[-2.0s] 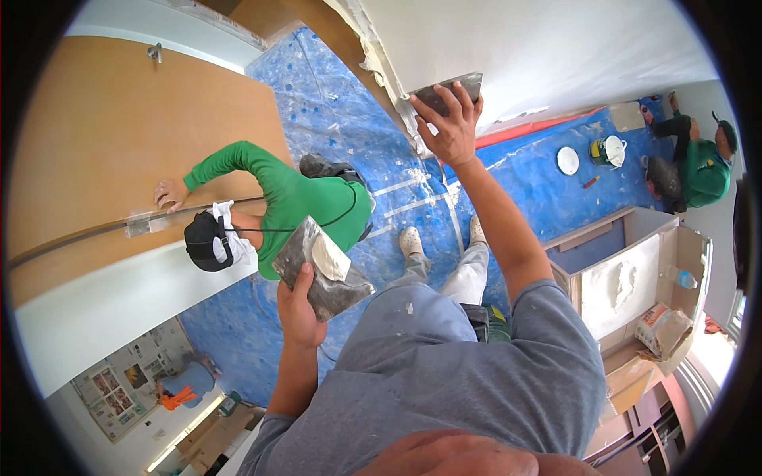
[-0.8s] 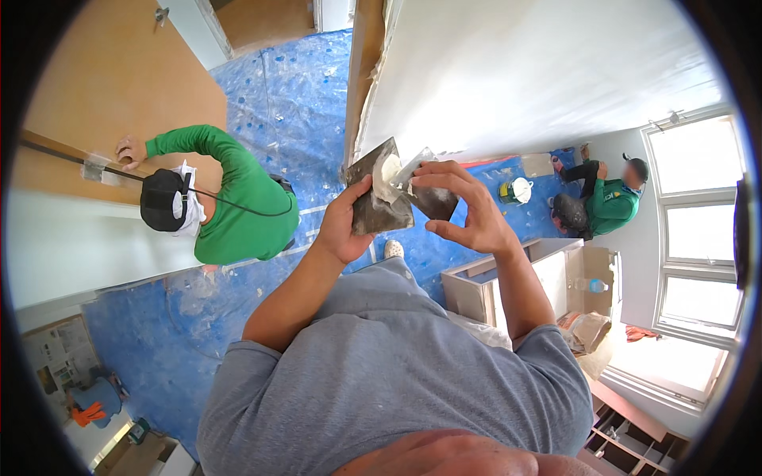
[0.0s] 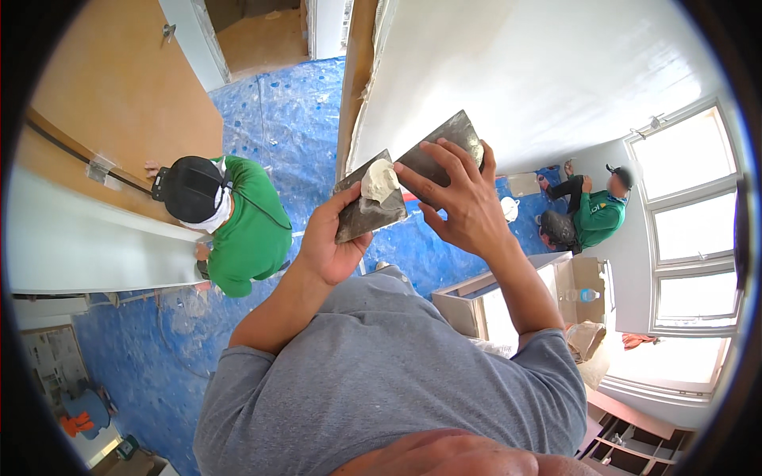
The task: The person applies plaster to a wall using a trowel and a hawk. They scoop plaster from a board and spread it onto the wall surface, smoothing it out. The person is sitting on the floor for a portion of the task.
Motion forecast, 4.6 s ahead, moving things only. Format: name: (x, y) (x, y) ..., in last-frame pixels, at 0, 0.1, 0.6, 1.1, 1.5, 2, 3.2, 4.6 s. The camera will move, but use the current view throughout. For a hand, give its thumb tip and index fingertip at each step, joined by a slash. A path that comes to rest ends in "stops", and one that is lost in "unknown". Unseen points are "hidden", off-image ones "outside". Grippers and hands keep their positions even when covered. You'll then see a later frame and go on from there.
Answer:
metal plate with plaster lump: (370, 198) (370, 201) (343, 191) (379, 198) (352, 178) (365, 183) (342, 194) (340, 193)
flat metal scraper blade: (439, 155) (443, 153) (456, 170) (419, 206) (455, 146) (418, 182) (456, 185) (429, 205)
left hand: (351, 187)/(367, 180) (353, 191)/(369, 184) (320, 180)/(343, 167) (361, 179)/(383, 176) (330, 172)/(348, 160) (340, 172)/(363, 158) (319, 182)/(338, 168) (323, 173)/(333, 168)
right hand: (431, 203)/(399, 171) (438, 202)/(402, 176) (497, 177)/(464, 150) (426, 173)/(392, 183) (478, 158)/(463, 143) (425, 193)/(423, 161) (509, 186)/(469, 158) (446, 251)/(415, 224)

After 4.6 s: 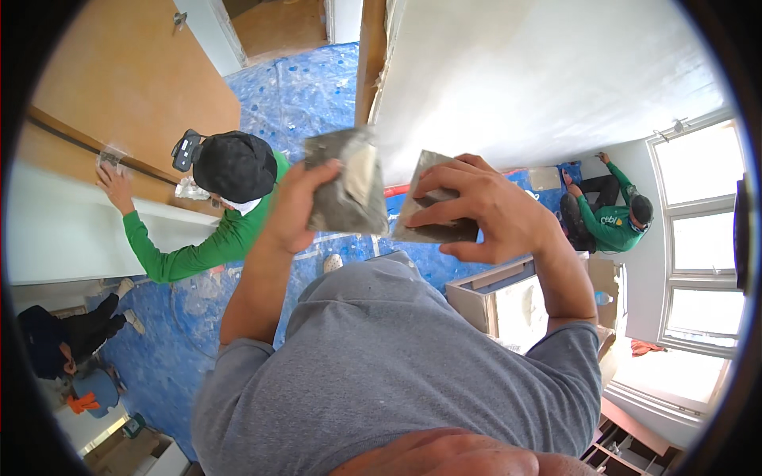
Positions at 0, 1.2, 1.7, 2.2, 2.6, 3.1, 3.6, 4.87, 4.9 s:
metal plate with plaster lump: (345, 182) (311, 207) (311, 207) (307, 216) (305, 223) (317, 215) (310, 222) (359, 173) (365, 172)
flat metal scraper blade: (436, 200) (454, 41) (443, 67) (425, 106) (409, 131) (453, 48) (441, 55) (419, 168) (421, 167)
left hand: (327, 161)/(339, 155) (296, 195)/(309, 187) (300, 194)/(309, 188) (295, 204)/(306, 199) (295, 210)/(304, 208) (306, 204)/(317, 199) (299, 210)/(310, 205) (341, 167)/(350, 161) (348, 163)/(358, 157)
right hand: (450, 250)/(419, 219) (425, 54)/(432, 27) (416, 82)/(421, 59) (399, 118)/(404, 101) (389, 143)/(392, 127) (429, 64)/(434, 36) (414, 68)/(413, 44) (437, 183)/(424, 148) (439, 194)/(425, 154)

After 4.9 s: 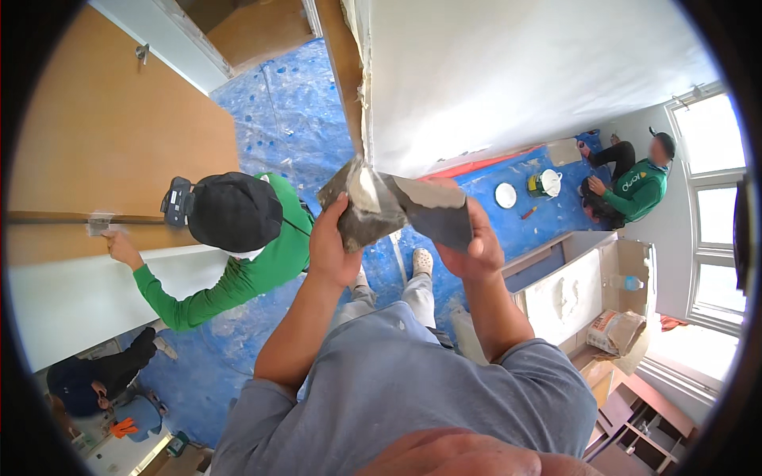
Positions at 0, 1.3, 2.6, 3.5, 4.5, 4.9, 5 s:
metal plate with plaster lump: (362, 205) (325, 224) (326, 239) (388, 180) (334, 205) stops
flat metal scraper blade: (429, 208) (488, 27) (427, 119) (480, 145) (509, 10) (497, 26) (488, 43)
left hand: (339, 198)/(352, 186) (307, 210)/(320, 199) (312, 227)/(320, 217) (370, 165)/(385, 154) (317, 195)/(327, 181) (320, 199)/(328, 187) (320, 199)/(329, 188)
right hand: (455, 242)/(432, 190) (459, 50)/(466, 8) (409, 136)/(407, 116) (493, 194)/(460, 161) (483, 29)/outside (472, 47)/(482, 12) (462, 65)/(470, 33)

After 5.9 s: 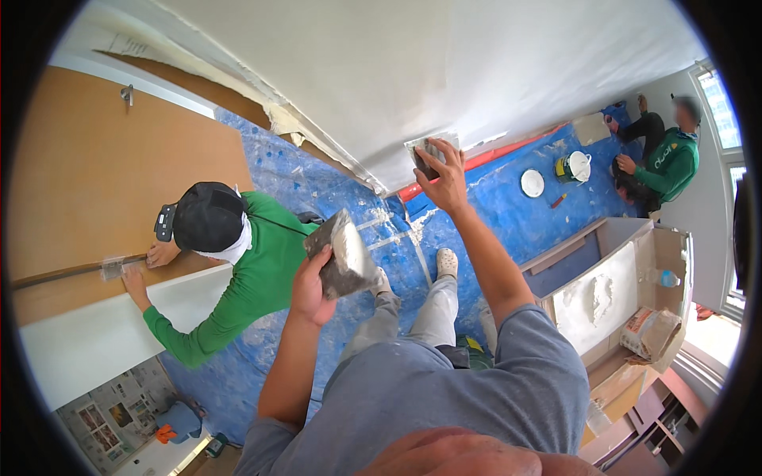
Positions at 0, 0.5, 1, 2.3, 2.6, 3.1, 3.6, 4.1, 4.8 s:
metal plate with plaster lump: (341, 255) (368, 237) (325, 272) (337, 306) (350, 300) (354, 327) (418, 281) (377, 333) (343, 448)
flat metal scraper blade: (432, 154) (411, 235) outside (424, 169) outside (465, 113) (500, 322) (519, 269) (385, 439)
left hand: (325, 249)/(335, 234) (345, 229)/(365, 218) (304, 269)/(319, 250) (318, 301)/(334, 288) (329, 296)/(346, 281) (334, 326)/(346, 309) (391, 284)/(411, 263) (369, 364)/(359, 315) (354, 449)/(348, 459)
right hand: (418, 172)/(416, 151) (422, 275)/(397, 240) unknown

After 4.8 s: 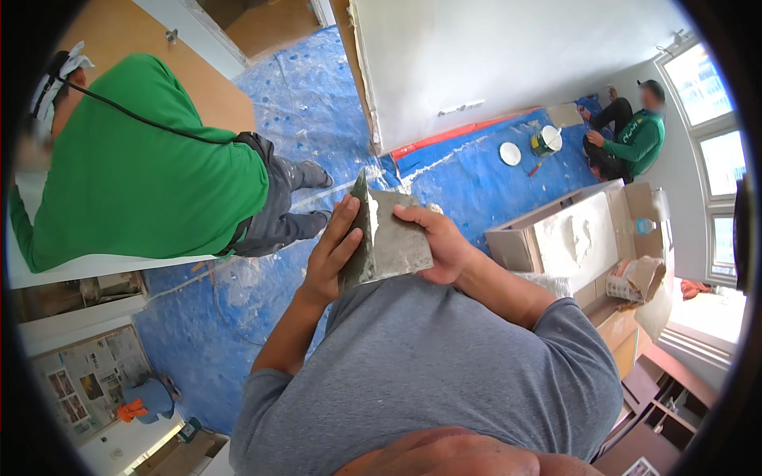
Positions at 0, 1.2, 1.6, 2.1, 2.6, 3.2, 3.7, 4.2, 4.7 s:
metal plate with plaster lump: (356, 232) (359, 216) (485, 209) (528, 176) (533, 173) (460, 146) (430, 160) (396, 178) (388, 174)
flat metal scraper blade: (398, 236) (431, 210) (545, 177) (563, 179) (562, 187) (489, 155) (444, 168) (407, 186) (399, 180)
large green bucket with yellow label: hidden hidden (457, 323) (457, 323) (457, 323) (457, 323) (463, 313) (457, 314) (437, 292)
left hand: (365, 254)/(364, 230) (334, 202)/(357, 191) (478, 177)/(494, 185) (536, 155)/(535, 165) (544, 155)/(544, 165) (463, 124)/(469, 136) (433, 144)/(434, 153) (396, 162)/(397, 170) (386, 159)/(388, 167)
right hand: (402, 206)/(372, 214) (440, 220)/(427, 192) (560, 196)/(553, 176) (558, 215)/(560, 191) (538, 244)/(537, 241) (499, 279)/(489, 286) (453, 292)/(451, 290) (444, 305)/(445, 303) (405, 283)/(406, 283)

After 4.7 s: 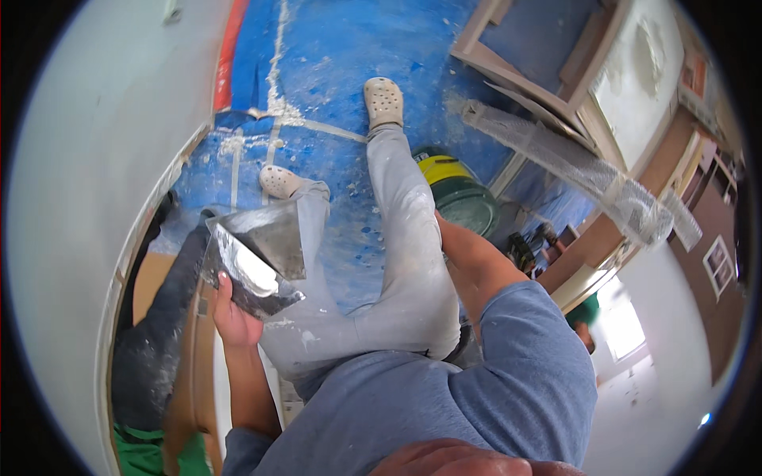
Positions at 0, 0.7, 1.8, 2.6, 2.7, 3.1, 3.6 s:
metal plate with plaster lump: (249, 271) (248, 250) (253, 273) (254, 333) (240, 333) (240, 297) (210, 176)
flat metal scraper blade: (267, 238) (254, 212) (234, 261) (274, 215) (270, 224) (298, 267) (264, 185)
large green bucket with yellow label: (454, 196) (408, 206) hidden hidden hidden hidden hidden
left hand: (218, 274)/(231, 251) (226, 261)/(231, 237) (243, 293)/(236, 276) (266, 340)/(244, 334) (257, 336)/(239, 331) (271, 307)/(251, 305) (294, 415)/(289, 415)
right hand: (409, 220)/(409, 212) (462, 144)/(467, 140) (288, 225)/(289, 213) (289, 216)/(228, 180) (284, 224)/(231, 202) (275, 275)/(266, 257) (251, 161)/(259, 157)

